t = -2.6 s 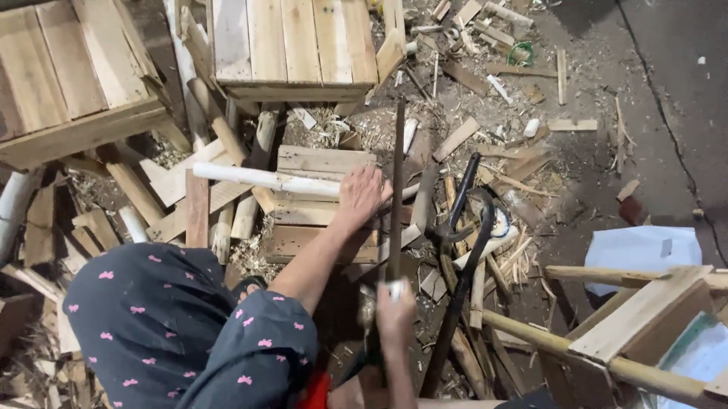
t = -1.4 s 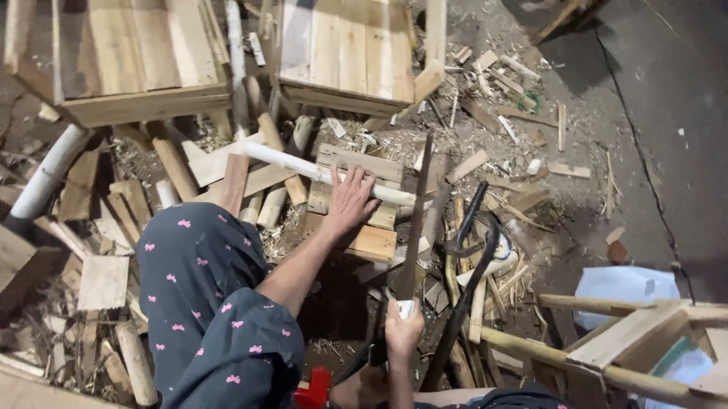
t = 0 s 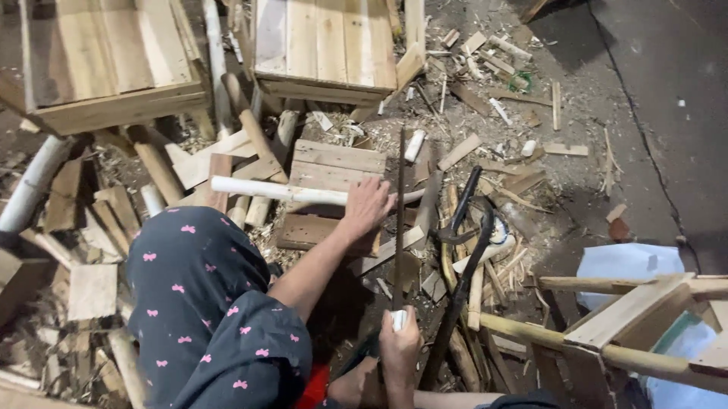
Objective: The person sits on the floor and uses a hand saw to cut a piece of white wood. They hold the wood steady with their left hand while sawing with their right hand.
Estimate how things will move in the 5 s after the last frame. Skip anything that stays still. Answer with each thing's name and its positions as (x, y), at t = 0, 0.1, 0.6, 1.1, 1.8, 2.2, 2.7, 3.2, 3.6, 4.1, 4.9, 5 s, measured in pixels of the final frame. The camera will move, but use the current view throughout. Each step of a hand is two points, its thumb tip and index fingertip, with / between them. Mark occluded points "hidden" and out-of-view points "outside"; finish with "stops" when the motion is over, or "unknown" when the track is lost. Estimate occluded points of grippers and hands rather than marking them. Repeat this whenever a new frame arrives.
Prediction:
hand saw with white handle: (399, 236) (399, 234) (403, 232) (402, 240) (414, 215) (402, 208) (402, 197) (400, 199) (401, 201) (400, 218) (402, 220) (402, 243)
right hand: (388, 316)/(393, 317) (388, 315)/(394, 317) (392, 313)/(399, 313) (391, 324)/(400, 320) (400, 295)/(405, 299) (394, 281)/(399, 282) (393, 266)/(401, 266) (385, 272)/(400, 267) (391, 272)/(400, 270) (391, 298)/(392, 297) (393, 302)/(394, 304) (391, 327)/(395, 329)

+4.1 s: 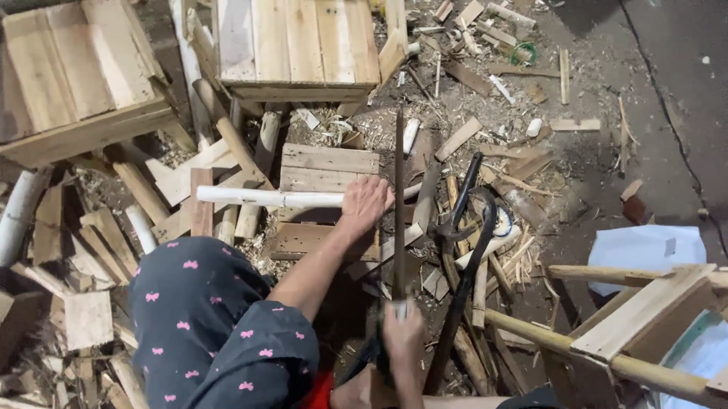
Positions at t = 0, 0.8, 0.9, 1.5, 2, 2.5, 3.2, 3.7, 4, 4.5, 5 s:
hand saw with white handle: (399, 220) (401, 223) (401, 247) (402, 211) (400, 216) (400, 226) (404, 248) (406, 248) (406, 243) (403, 258) (404, 261)
right hand: (391, 306)/(392, 304) (393, 311)/(395, 313) (391, 338)/(396, 339) (391, 291)/(399, 288) (389, 297)/(411, 291) (389, 313)/(397, 315) (396, 347)/(424, 312) (405, 348)/(422, 308) (404, 338)/(422, 299) (402, 357)/(421, 316) (405, 365)/(418, 321)

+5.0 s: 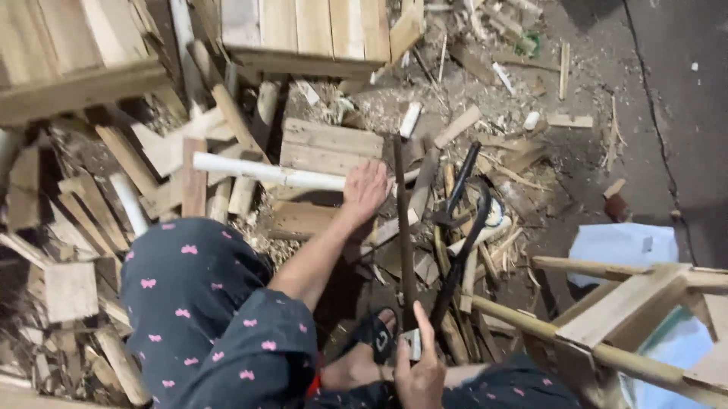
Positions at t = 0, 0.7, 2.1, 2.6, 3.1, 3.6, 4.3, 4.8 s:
hand saw with white handle: (405, 248) (405, 222) (400, 207) (402, 205) (405, 202) (406, 202) (403, 204) (401, 213)
right hand: (404, 349)/(418, 307) (401, 306)/(416, 269) (391, 287)/(408, 250) (395, 289)/(412, 254) (390, 288)/(410, 255) (392, 285)/(412, 252) (401, 288)/(415, 250) (394, 299)/(411, 263)

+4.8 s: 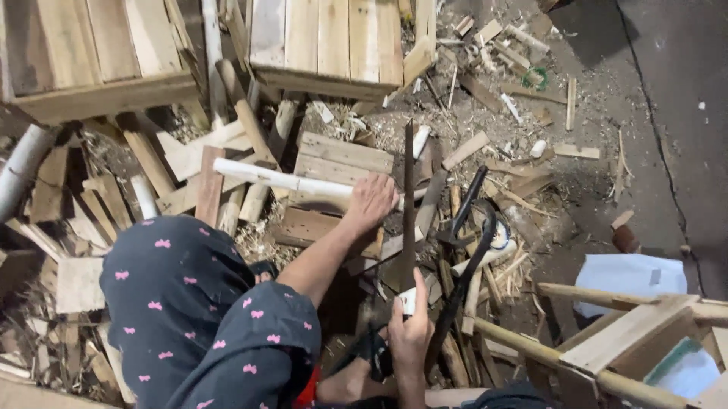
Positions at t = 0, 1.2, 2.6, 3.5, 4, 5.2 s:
hand saw with white handle: (408, 220) (435, 217) (407, 227) (411, 241) (411, 242) (407, 201)
right hand: (399, 306)/(417, 271) (402, 311)/(432, 290) (397, 317)/(420, 286) (406, 336)/(427, 302) (405, 341)/(427, 306) (402, 283)/(420, 252)

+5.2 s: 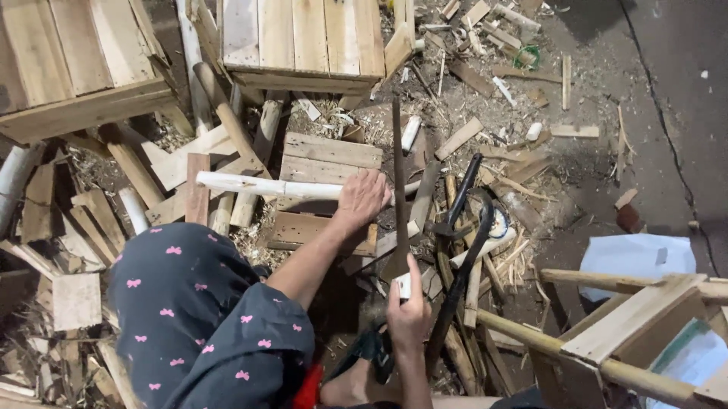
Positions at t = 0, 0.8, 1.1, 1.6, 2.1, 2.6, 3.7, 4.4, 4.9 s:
hand saw with white handle: (400, 202) (401, 222) (400, 217) (398, 220) (400, 216) (404, 194) (398, 238) (400, 210) (397, 234)
right hand: (396, 286)/(414, 254) (392, 315)/(409, 287) (388, 305)/(405, 281) (383, 315)/(400, 292) (384, 304)/(400, 284) (393, 277)/(407, 255) (380, 330)/(398, 310) (388, 296)/(408, 279) (382, 327)/(405, 310)

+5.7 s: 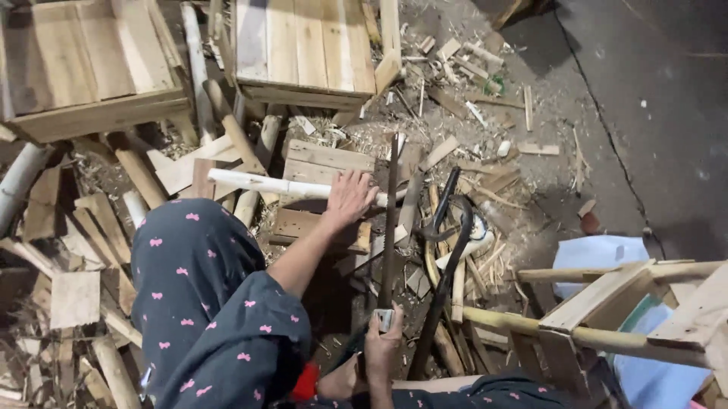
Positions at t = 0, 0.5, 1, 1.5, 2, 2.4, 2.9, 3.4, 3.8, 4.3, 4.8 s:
hand saw with white handle: (389, 236) (402, 226) (405, 224) (398, 222) (385, 214) (387, 214) (387, 214) (387, 214) (387, 214) (390, 228) (399, 231)
long white wooden stick: (298, 189) (316, 183) (316, 183) (316, 183) (316, 183) (316, 183) (316, 183) (311, 181) (313, 186) (313, 185) (304, 184)
left hand: (375, 187)/(361, 185) (303, 189)/(280, 177) (303, 204)/(299, 207) (284, 193)/(261, 181) (270, 177)/(251, 163) (285, 172)/(279, 161) (315, 177)/(335, 161) (332, 190)/(334, 169) (342, 189)/(334, 170) (344, 185)/(339, 170) (378, 189)/(369, 181)
right hand: (374, 320)/(391, 302) (378, 306)/(392, 293) (374, 304)/(388, 291) (363, 302)/(377, 285) (349, 298)/(385, 280) (242, 329)/(242, 301) outside (206, 393)/(205, 390) (336, 295)/(370, 291) (368, 309)/(379, 301) (385, 313)/(404, 294)

